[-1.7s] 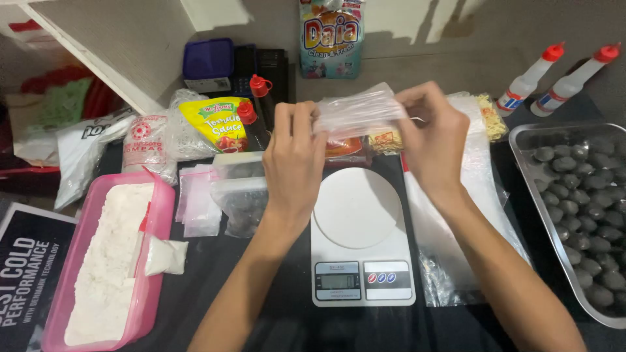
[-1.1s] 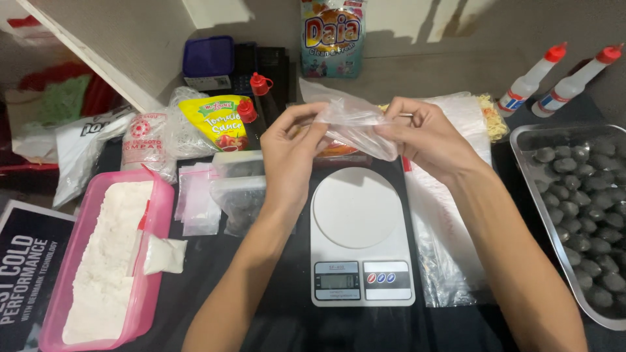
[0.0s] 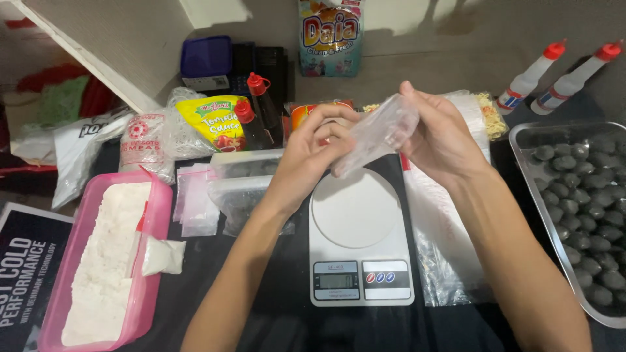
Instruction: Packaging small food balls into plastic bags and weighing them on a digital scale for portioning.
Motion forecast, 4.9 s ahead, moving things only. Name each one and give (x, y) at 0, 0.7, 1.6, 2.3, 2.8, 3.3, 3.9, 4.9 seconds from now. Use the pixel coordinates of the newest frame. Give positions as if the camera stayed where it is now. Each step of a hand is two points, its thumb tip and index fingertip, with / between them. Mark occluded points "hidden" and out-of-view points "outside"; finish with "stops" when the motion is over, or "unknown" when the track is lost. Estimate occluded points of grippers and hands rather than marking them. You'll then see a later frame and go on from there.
small clear plastic bag: (378, 133) (368, 139) (368, 131) (350, 132) (362, 122) (358, 132) (363, 128) (349, 127)
left hand: (354, 140)/(355, 112) (342, 131)/(342, 109) (338, 148)/(347, 100) (333, 141)/(327, 107) (325, 150)/(355, 156) (332, 135)/(350, 112) (336, 152)/(369, 141) (329, 145)/(339, 119)
right hand: (405, 84)/(401, 111) (395, 94)/(380, 113) (392, 101)/(382, 86) (398, 142)/(365, 116) (402, 143)/(382, 139) (392, 143)/(380, 130) (386, 129)/(400, 123) (388, 121)/(387, 111)

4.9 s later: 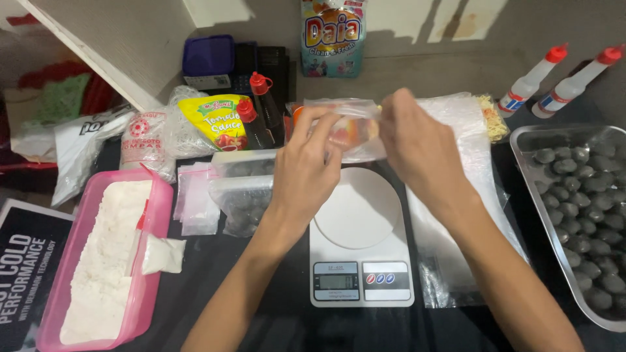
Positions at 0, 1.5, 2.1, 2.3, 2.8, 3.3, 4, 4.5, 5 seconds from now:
small clear plastic bag: (350, 128) (358, 129) (380, 134) (371, 147) (371, 144) (375, 145) (374, 133) (358, 131) (363, 136)
left hand: (330, 146)/(341, 120) (324, 123)/(316, 109) (348, 127)/(355, 128) (335, 116)/(352, 118) (340, 130)/(344, 132) (349, 132)/(359, 116) (335, 131)/(336, 116) (341, 148)/(338, 91) (335, 138)/(341, 113)
right hand: (389, 123)/(388, 113) (376, 129)/(385, 127) (401, 104)/(398, 117) (394, 131)/(389, 139) (406, 104)/(392, 126) (400, 111)/(385, 120) (409, 102)/(403, 88) (383, 152)/(381, 97) (396, 137)/(389, 106)

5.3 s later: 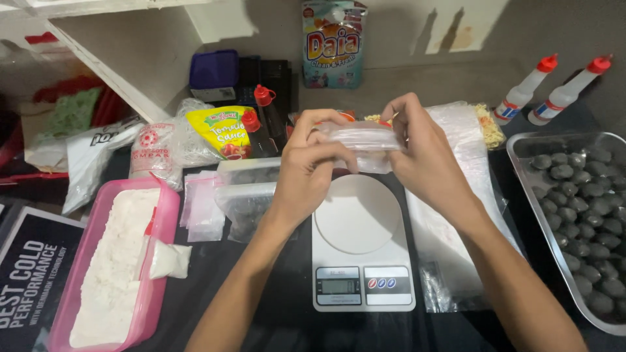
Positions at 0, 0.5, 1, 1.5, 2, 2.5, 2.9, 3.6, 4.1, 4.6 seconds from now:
small clear plastic bag: (362, 145) (365, 137) (349, 141) (357, 138) (348, 134) (374, 122) (361, 144) (368, 143) (363, 158) (368, 142)
left hand: (328, 159)/(356, 172) (336, 147)/(355, 138) (321, 147)/(336, 127) (336, 150)/(356, 141) (323, 140)/(331, 137) (357, 149)/(357, 156) (324, 150)/(312, 136) (338, 138)/(340, 134) (342, 144)/(351, 147) (323, 131)/(331, 131)
right hand: (394, 149)/(387, 119) (402, 138)/(390, 114) (389, 159)/(360, 145) (400, 139)/(390, 133) (389, 125)/(386, 135) (404, 108)/(425, 108) (389, 127)/(398, 107) (378, 125)/(375, 128) (389, 135)/(381, 139) (396, 116)/(381, 125)

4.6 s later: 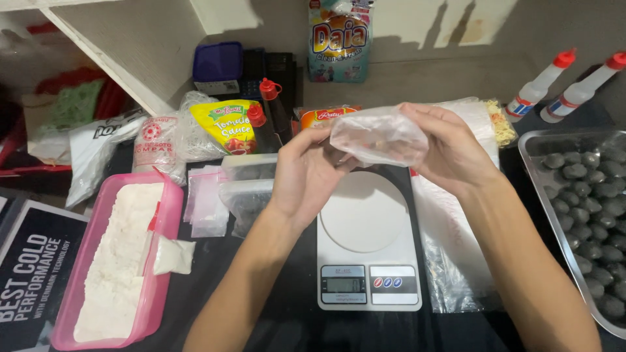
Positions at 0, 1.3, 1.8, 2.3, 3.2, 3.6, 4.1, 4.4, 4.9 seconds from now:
small clear plastic bag: (379, 138) (409, 116) (387, 125) (377, 135) (361, 142) (339, 145) (371, 141) (370, 138) (376, 163)
left hand: (332, 126)/(340, 125) (363, 137)/(368, 135) (336, 128)/(343, 126) (333, 128)/(337, 130) (336, 153)/(338, 111) (324, 155)/(323, 117) (351, 169)/(367, 127) (354, 155)/(383, 165) (342, 167)/(370, 143)
right hand: (407, 111)/(391, 120) (450, 69)/(441, 99) (420, 92)/(410, 111) (407, 98)/(403, 116) (401, 143)/(402, 121) (373, 160)/(360, 153) (401, 129)/(406, 138) (402, 153)/(405, 134) (444, 179)/(361, 156)

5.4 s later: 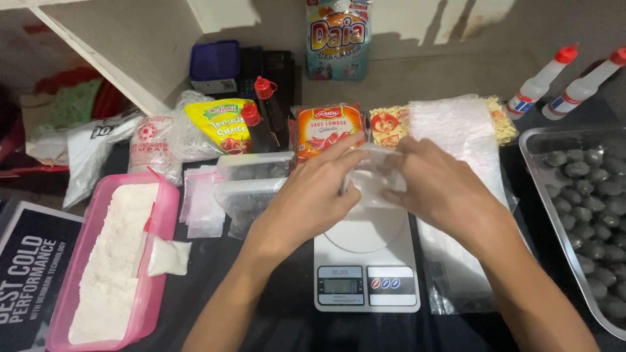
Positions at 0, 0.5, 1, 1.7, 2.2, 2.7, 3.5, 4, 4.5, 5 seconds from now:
small clear plastic bag: (373, 176) (378, 203) (375, 193) (369, 154) (368, 133) (360, 115) (363, 114) (369, 128) (371, 141) (376, 135)
left hand: (350, 189)/(375, 158) (360, 213)/(370, 182) (351, 201)/(371, 163) (341, 155)/(353, 151) (359, 142)/(343, 141) (325, 135)/(326, 125) (331, 137)/(328, 122) (334, 131)/(330, 115) (343, 132)/(351, 131) (340, 124)/(356, 126)
right hand: (386, 197)/(380, 173) (401, 229)/(395, 202) (401, 206)/(378, 181) (418, 148)/(388, 142) (396, 121)/(392, 114) (419, 102)/(416, 123) (402, 113)/(400, 96) (391, 124)/(390, 115) (407, 107)/(398, 115) (412, 98)/(393, 109)

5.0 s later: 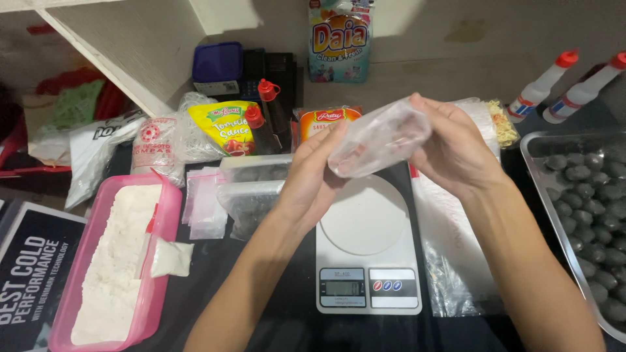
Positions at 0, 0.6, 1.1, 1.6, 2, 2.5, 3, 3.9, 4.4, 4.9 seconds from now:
small clear plastic bag: (379, 138) (368, 135) (339, 150) (349, 151) (381, 156) (379, 158) (377, 157) (367, 190) (372, 199) (373, 194)
left hand: (344, 127)/(359, 129) (352, 151)/(338, 108) (326, 157)/(323, 138) (341, 160)/(354, 146) (360, 174)/(378, 163) (353, 176)/(366, 158) (356, 166)/(368, 171) (353, 192)/(375, 167) (360, 201)/(371, 179) (371, 191)/(361, 158)
right hand: (415, 101)/(396, 112) (383, 139)/(402, 97) (364, 147)/(359, 142) (354, 175)/(357, 174) (381, 181)/(381, 184) (383, 182)/(382, 176) (381, 179)/(384, 177) (377, 208)/(367, 192) (387, 188)/(376, 181) (416, 202)/(415, 189)

